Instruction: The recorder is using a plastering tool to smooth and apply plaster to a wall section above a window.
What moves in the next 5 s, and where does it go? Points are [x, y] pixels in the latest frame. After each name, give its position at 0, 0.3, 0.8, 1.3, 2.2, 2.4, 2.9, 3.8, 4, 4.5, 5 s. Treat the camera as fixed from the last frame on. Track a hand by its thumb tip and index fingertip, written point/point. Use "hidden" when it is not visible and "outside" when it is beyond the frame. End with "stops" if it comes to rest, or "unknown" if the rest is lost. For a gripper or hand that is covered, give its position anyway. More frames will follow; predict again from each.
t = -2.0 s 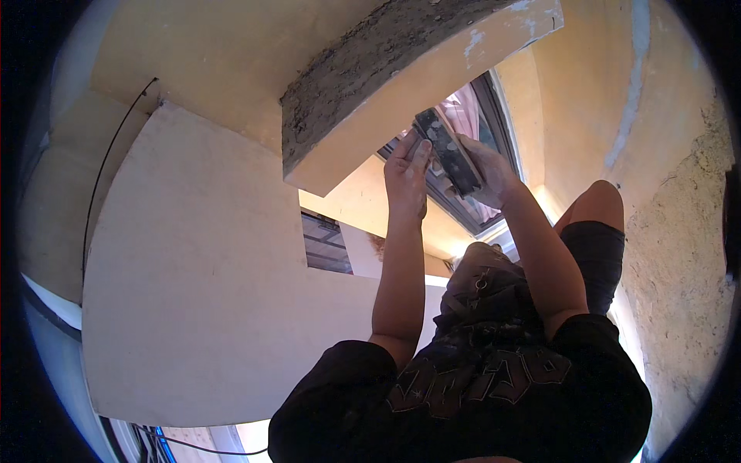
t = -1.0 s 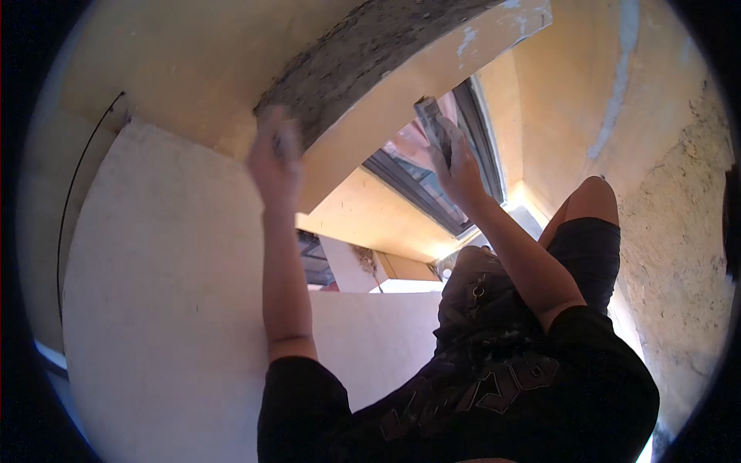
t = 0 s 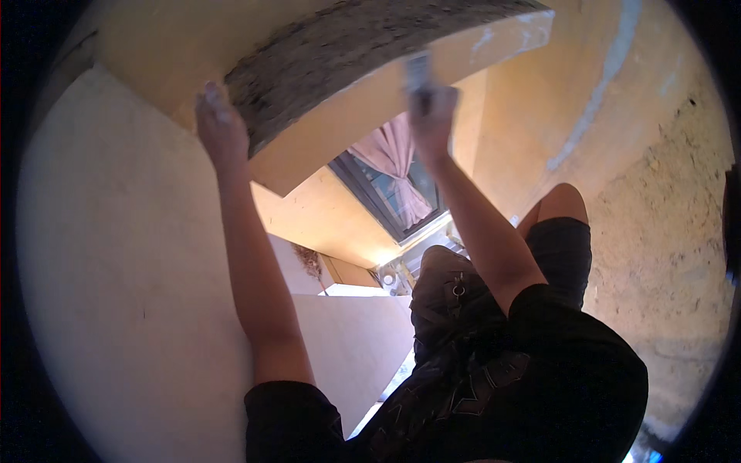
dark rectangular sanding block: [420, 83] [375, 114] [355, 113] [331, 129] [282, 156] [321, 133] [332, 118] [346, 112] [424, 67] [308, 138] [330, 139]
left hand: [210, 86]/[211, 82] [200, 101]/[206, 93] [178, 129]/[196, 110] [178, 131]/[197, 104] [176, 139]/[198, 105] [161, 136]/[185, 105] [186, 107]/[203, 83] [170, 154]/[195, 108] [173, 146]/[197, 103] [173, 152]/[195, 107] [177, 154]/[198, 110]
right hand: [414, 93]/[423, 88] [363, 125]/[369, 106] [336, 136]/[335, 116] [339, 143]/[312, 140] [319, 144]/[278, 158] [338, 137]/[302, 146] [349, 125]/[312, 133] [377, 111]/[348, 117] [441, 72]/[414, 69] [338, 140]/[306, 148] [357, 144]/[325, 150]

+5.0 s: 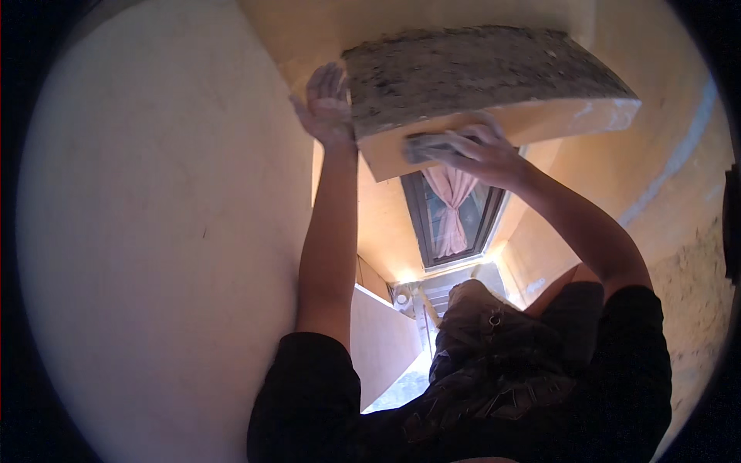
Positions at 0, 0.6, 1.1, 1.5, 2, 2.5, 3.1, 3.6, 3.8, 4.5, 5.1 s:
dark rectangular sanding block: [438, 146] [411, 149] [389, 146] [393, 149] [446, 140] [435, 150] [387, 179] [385, 179] [429, 163] [388, 168] [388, 148]
left hand: [284, 99]/[318, 68] [287, 97]/[321, 64] [286, 98]/[322, 64] [289, 95]/[325, 64] [285, 92]/[323, 61] [287, 86]/[324, 56] [290, 87]/[326, 57] [291, 91]/[328, 59] [288, 92]/[326, 60] [278, 95]/[318, 58] [288, 87]/[326, 53]
right hand: [457, 160]/[432, 154] [432, 158]/[404, 141] [417, 157]/[388, 139] [416, 156]/[386, 145] [454, 147]/[430, 131] [449, 157]/[423, 142] [413, 184]/[384, 173] [414, 184]/[381, 174] [440, 169]/[414, 152] [410, 178]/[387, 166] [412, 160]/[383, 140]

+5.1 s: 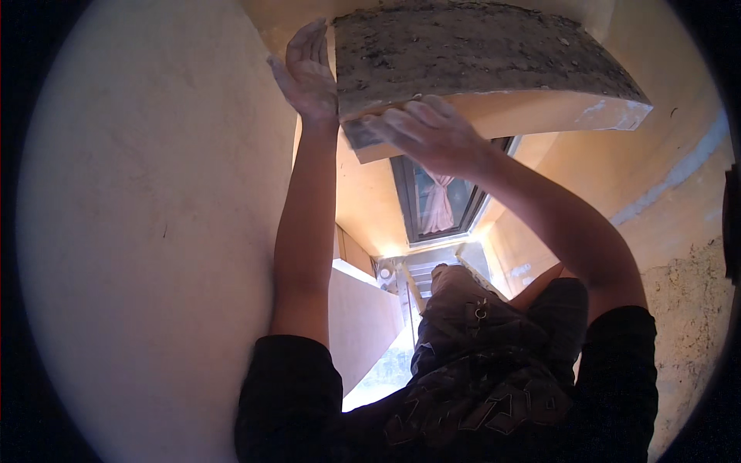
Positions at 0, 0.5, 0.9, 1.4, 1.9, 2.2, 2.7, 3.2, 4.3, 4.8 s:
dark rectangular sanding block: [376, 128] [360, 135] [394, 130] [395, 134] [406, 126] [392, 176] [528, 243] [503, 241] [529, 233] [532, 232]
left hand: [264, 59]/[310, 20] [268, 67]/[316, 32] [282, 65]/[311, 39] [315, 58]/[325, 32] [295, 65]/[332, 28] [295, 77]/[328, 43] [354, 127]/[304, 111] [457, 131]/[397, 120] [551, 151]/[528, 119] [582, 142]/[569, 104]
right hand: [403, 142]/[370, 120] [390, 143]/[353, 131] [429, 133]/[401, 118] [430, 140]/[403, 122] [427, 137]/[398, 121] [408, 186]/[382, 167] [522, 247]/[533, 238] [498, 249]/[505, 237] [525, 240]/[529, 229] [529, 238]/[535, 229]

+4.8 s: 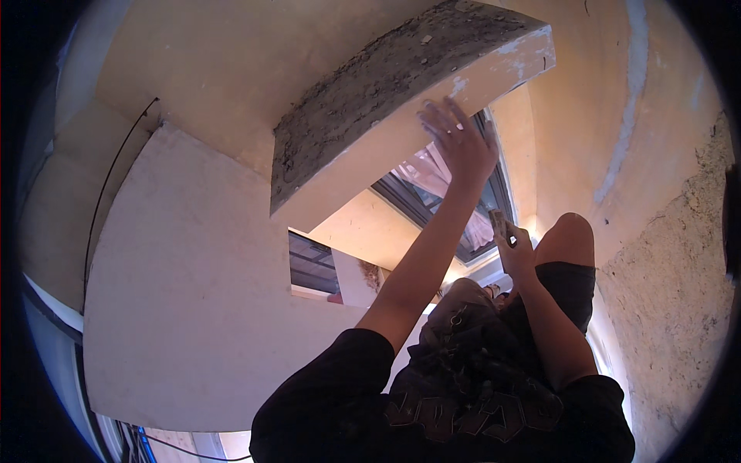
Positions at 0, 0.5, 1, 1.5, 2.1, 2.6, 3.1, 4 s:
dark rectangular sanding block: [500, 229] [503, 234] [511, 243] [483, 233] [494, 175] [447, 118] [409, 139] [424, 132]
left hand: [487, 124]/[443, 102] [460, 141]/[426, 115] [382, 182]/[340, 173] [326, 199]/[283, 209] [261, 174]/[230, 184] [263, 172]/[237, 177] [261, 173]/[242, 174] [265, 162]/[259, 152]
right hand: [495, 237]/[506, 224] [498, 243]/[509, 227] [507, 244]/[513, 230] [477, 228]/[485, 219] [503, 160]/[503, 155] [438, 130]/[450, 114] [408, 145]/[408, 130] [418, 143]/[424, 133]

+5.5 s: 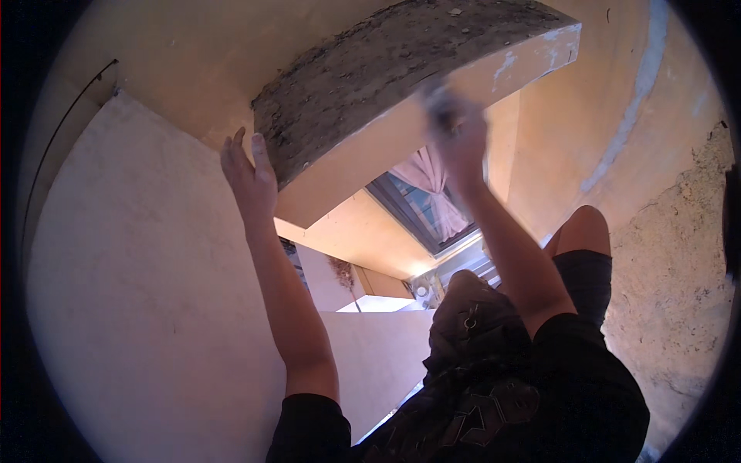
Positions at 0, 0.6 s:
dark rectangular sanding block: [440, 112] [379, 153]
right hand: [430, 108]/[453, 92] [388, 154]/[398, 140]

